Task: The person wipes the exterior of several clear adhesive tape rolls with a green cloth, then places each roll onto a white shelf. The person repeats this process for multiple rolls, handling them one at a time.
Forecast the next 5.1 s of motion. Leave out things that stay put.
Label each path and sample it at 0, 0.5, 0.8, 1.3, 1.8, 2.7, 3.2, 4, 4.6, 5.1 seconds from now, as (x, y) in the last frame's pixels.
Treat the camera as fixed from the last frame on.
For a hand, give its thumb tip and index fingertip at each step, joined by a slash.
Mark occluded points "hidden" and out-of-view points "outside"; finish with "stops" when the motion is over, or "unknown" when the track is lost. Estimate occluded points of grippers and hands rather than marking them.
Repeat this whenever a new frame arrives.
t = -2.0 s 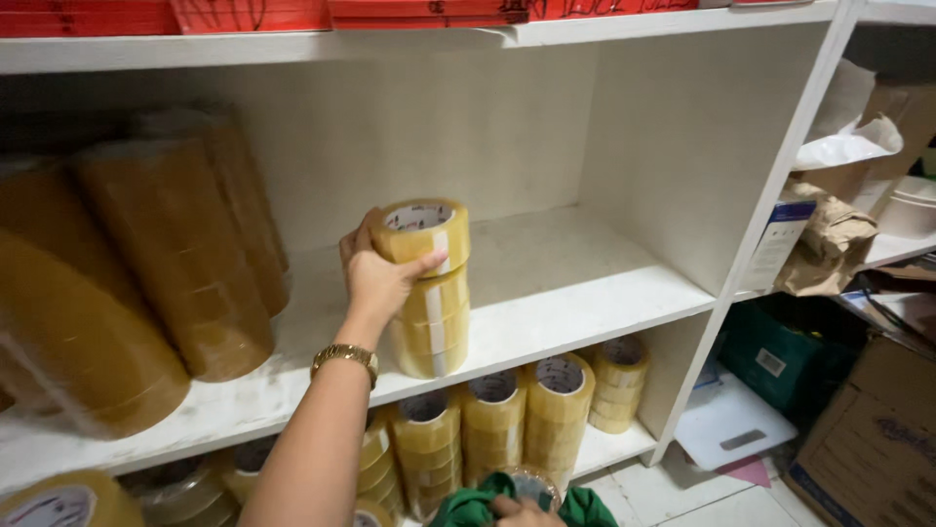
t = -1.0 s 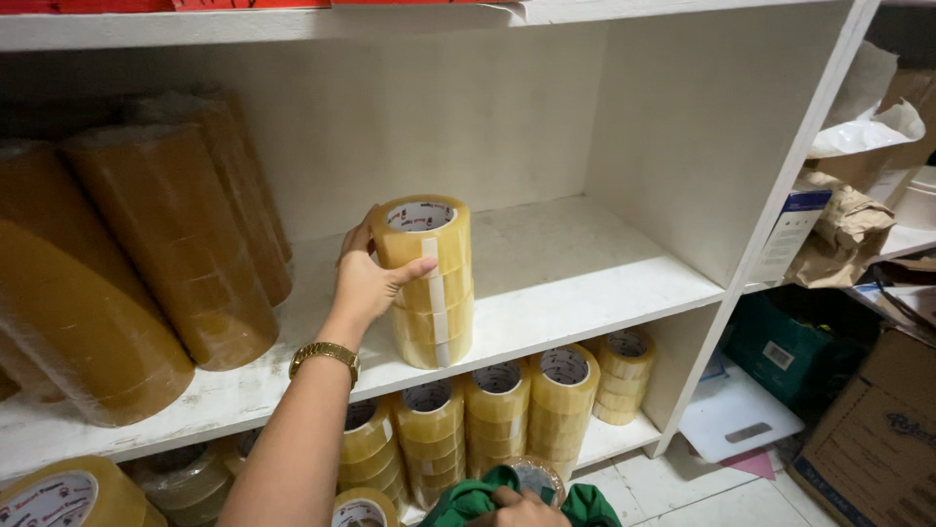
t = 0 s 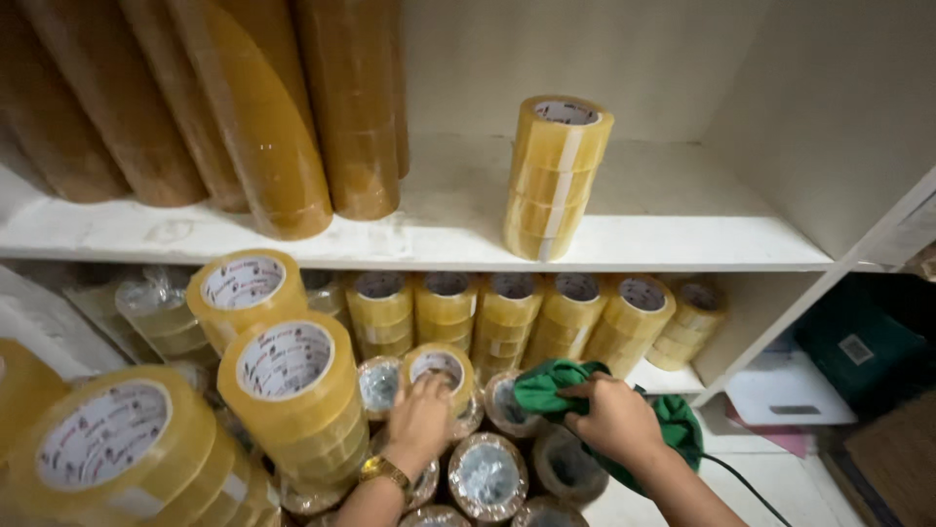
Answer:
green cloth: (585, 398) (544, 358) (503, 354) (488, 348) (472, 352) (510, 350) (557, 392) (526, 335) (546, 387) (544, 390)
clear tape roll: (436, 376) (440, 369) (440, 410) (454, 402) (444, 402) (451, 393) (489, 370) (458, 375) (474, 369) (480, 390)
left hand: (455, 427)/(452, 397) (437, 379)/(429, 355) (466, 439)/(432, 374) (475, 403)/(460, 367) (464, 393)/(446, 359) (475, 410)/(428, 392) (470, 372)/(446, 339) (464, 403)/(426, 353) (475, 398)/(434, 351) (488, 394)/(447, 365)
right hand: (566, 418)/(561, 393) (546, 381)/(542, 338) (503, 405)/(486, 377) (500, 397)/(485, 362) (492, 384)/(474, 351) (494, 379)/(509, 329) (520, 383)/(535, 349) (511, 385)/(502, 334) (517, 386)/(522, 352) (527, 390)/(533, 348)

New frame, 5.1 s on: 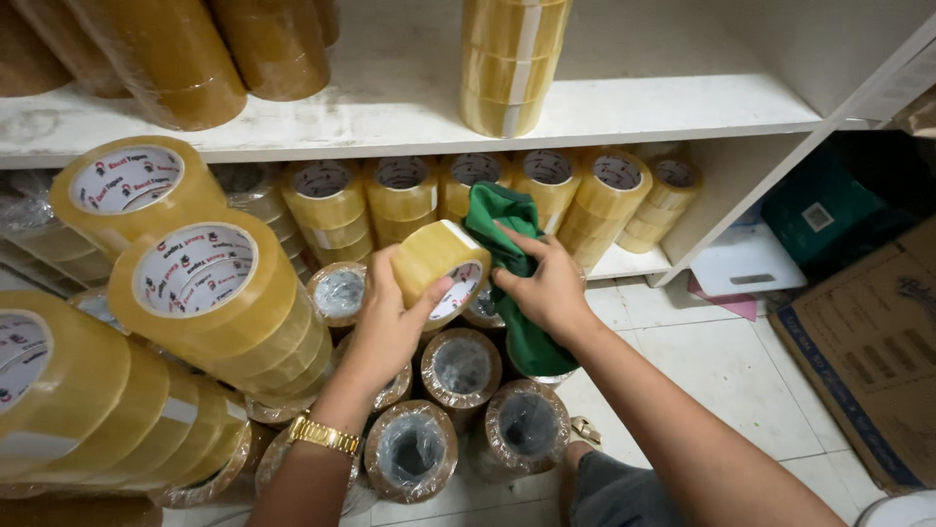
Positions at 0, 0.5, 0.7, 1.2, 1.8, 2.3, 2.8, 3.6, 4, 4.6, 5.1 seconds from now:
green cloth: (515, 271) (514, 256) (501, 249) (489, 242) (499, 255) (476, 255) (512, 267) (497, 260) (500, 253) (501, 270) (448, 251)
clear tape roll: (440, 272) (442, 277) (436, 279) (429, 281) (419, 266) (408, 280) (429, 266) (423, 272) (429, 271) (406, 259) (424, 301)
left hand: (452, 278)/(405, 253) (456, 299)/(413, 259) (463, 298)/(413, 265) (461, 314)/(411, 275) (447, 292)/(391, 259) (427, 270)/(394, 271) (426, 266)/(398, 262) (435, 272)/(407, 263) (427, 270)/(413, 264) (393, 244)/(377, 259) (430, 289)/(420, 273)
right hand: (496, 273)/(501, 229) (497, 280)/(492, 228) (488, 282)/(478, 229) (474, 278)/(461, 222) (481, 262)/(490, 218) (460, 282)/(454, 228) (486, 269)/(495, 235) (487, 276)/(485, 223) (487, 270)/(481, 215) (480, 271)/(485, 225) (448, 301)/(425, 252)

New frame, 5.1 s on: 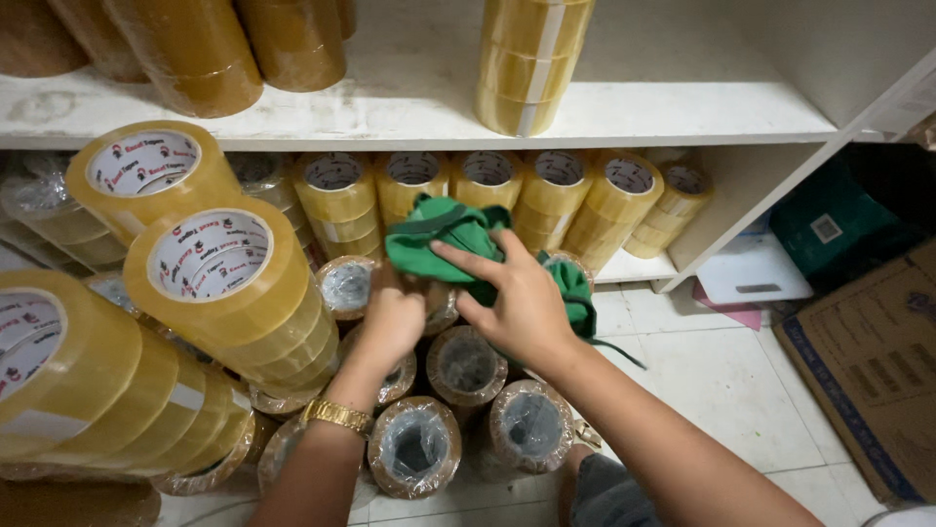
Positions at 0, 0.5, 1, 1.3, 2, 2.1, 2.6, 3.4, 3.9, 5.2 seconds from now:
green cloth: (461, 246) (510, 226) (526, 289) (515, 248) (488, 236) (451, 246) (477, 234) (521, 288) (482, 259) (503, 326)
clear tape roll: (433, 296) (439, 260) (449, 248) (449, 272) (434, 269) (426, 294) (433, 281) (445, 246) (420, 257) (441, 265)
left hand: (440, 284)/(430, 267) (455, 253)/(408, 262) (436, 246)/(431, 247) (450, 275)/(441, 267) (391, 232)/(407, 248) (374, 243)/(427, 238) (397, 224)/(421, 254) (377, 264)/(378, 257) (392, 218)/(427, 227) (432, 258)/(403, 226)
right hand: (458, 296)/(437, 246) (498, 264)/(491, 203) (500, 272)/(501, 245) (497, 277)/(489, 222) (478, 268)/(472, 208) (454, 303)/(434, 245) (469, 281)/(461, 227) (514, 253)/(517, 238) (470, 272)/(479, 244) (463, 314)/(464, 300)

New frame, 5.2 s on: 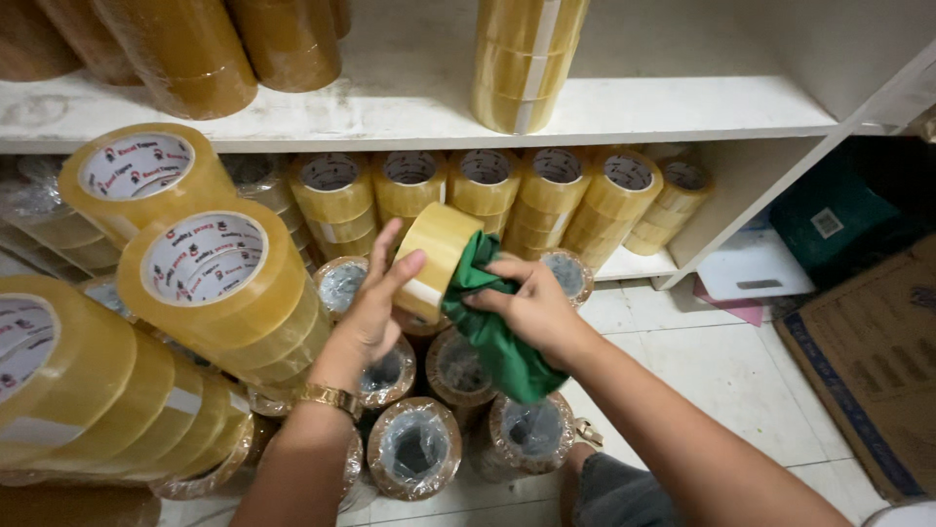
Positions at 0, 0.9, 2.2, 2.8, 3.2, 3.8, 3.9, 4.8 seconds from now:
green cloth: (500, 322) (523, 259) (491, 290) (487, 306) (509, 276) (474, 272) (472, 274) (487, 277)
clear tape roll: (436, 261) (445, 227) (438, 223) (419, 235) (443, 209) (431, 219) (430, 218) (435, 229)
left hand: (426, 254)/(397, 222) (388, 211)/(417, 259) (394, 217)/(413, 240) (400, 249)/(417, 240) (412, 268)/(407, 257) (360, 226)/(429, 229) (362, 226)/(426, 243) (404, 252)/(436, 248)
right hand: (459, 310)/(460, 296) (492, 287)/(470, 282) (482, 267)/(482, 231) (470, 293)/(464, 250) (492, 280)/(488, 240) (462, 298)/(457, 272) (475, 303)/(466, 284) (488, 300)/(480, 294)

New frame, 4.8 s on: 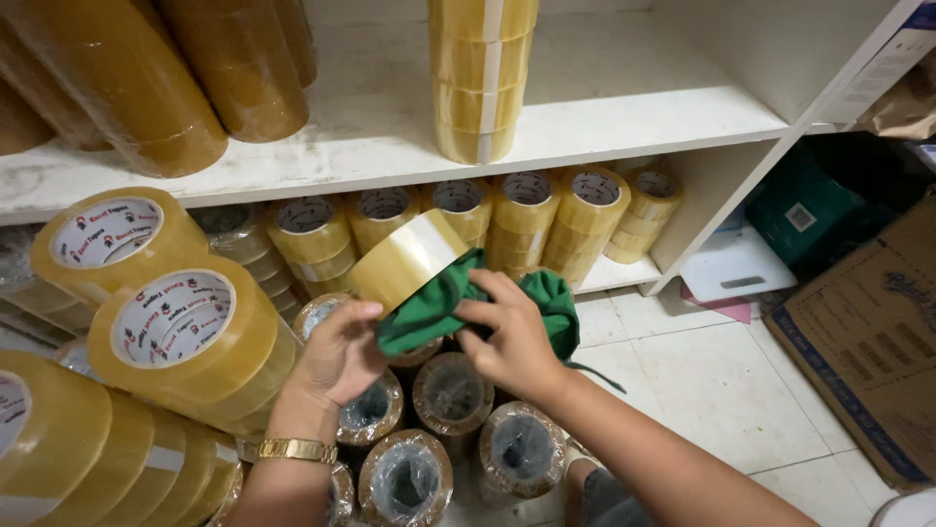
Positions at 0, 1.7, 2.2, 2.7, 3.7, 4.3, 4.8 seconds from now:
green cloth: (461, 305) hidden hidden (521, 332) (477, 306) (496, 314) (481, 306)
clear tape roll: (408, 262) outside outside outside hidden hidden hidden
clear tape roll: (181, 331) (181, 331) (181, 331) (181, 331) (208, 288) (426, 250) (413, 279)
left hand: (378, 287)/(411, 279) outside outside outside (292, 289)/(86, 298) (411, 254)/(402, 256) (395, 271)/(386, 273)

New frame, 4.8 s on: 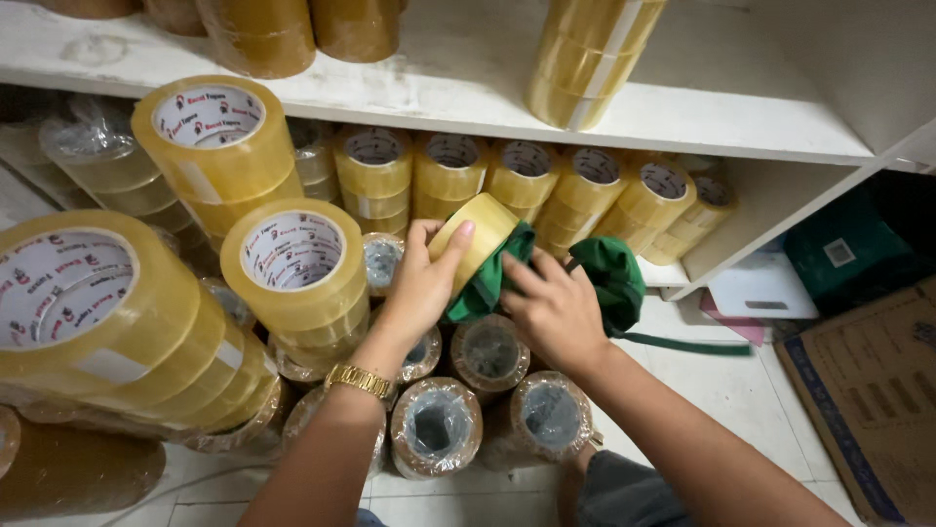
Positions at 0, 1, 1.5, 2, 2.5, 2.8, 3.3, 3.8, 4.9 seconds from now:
green cloth: (541, 278) (538, 296) (542, 308) (574, 274) (575, 265) (559, 276) (554, 255) (552, 248) (545, 274)
clear tape roll: (474, 239) (503, 235) (503, 238) (492, 252) (433, 262) (460, 255) (461, 249) (462, 252) (460, 258)
left hand: (476, 226)/(456, 227) (491, 247)/(450, 233) (496, 253)/(444, 212) (517, 235)/(477, 211) (391, 234)/(425, 251) (402, 242)/(443, 241) (416, 244)/(454, 245) (420, 246)/(451, 244) (412, 246)/(422, 255)
right hand: (515, 300)/(508, 299) (524, 275)/(523, 266) (521, 284)/(520, 263) (525, 289)/(518, 285) (553, 268)/(559, 234) (535, 265)/(549, 236) (514, 264)/(560, 209) (534, 250)/(555, 220) (540, 243)/(549, 230)

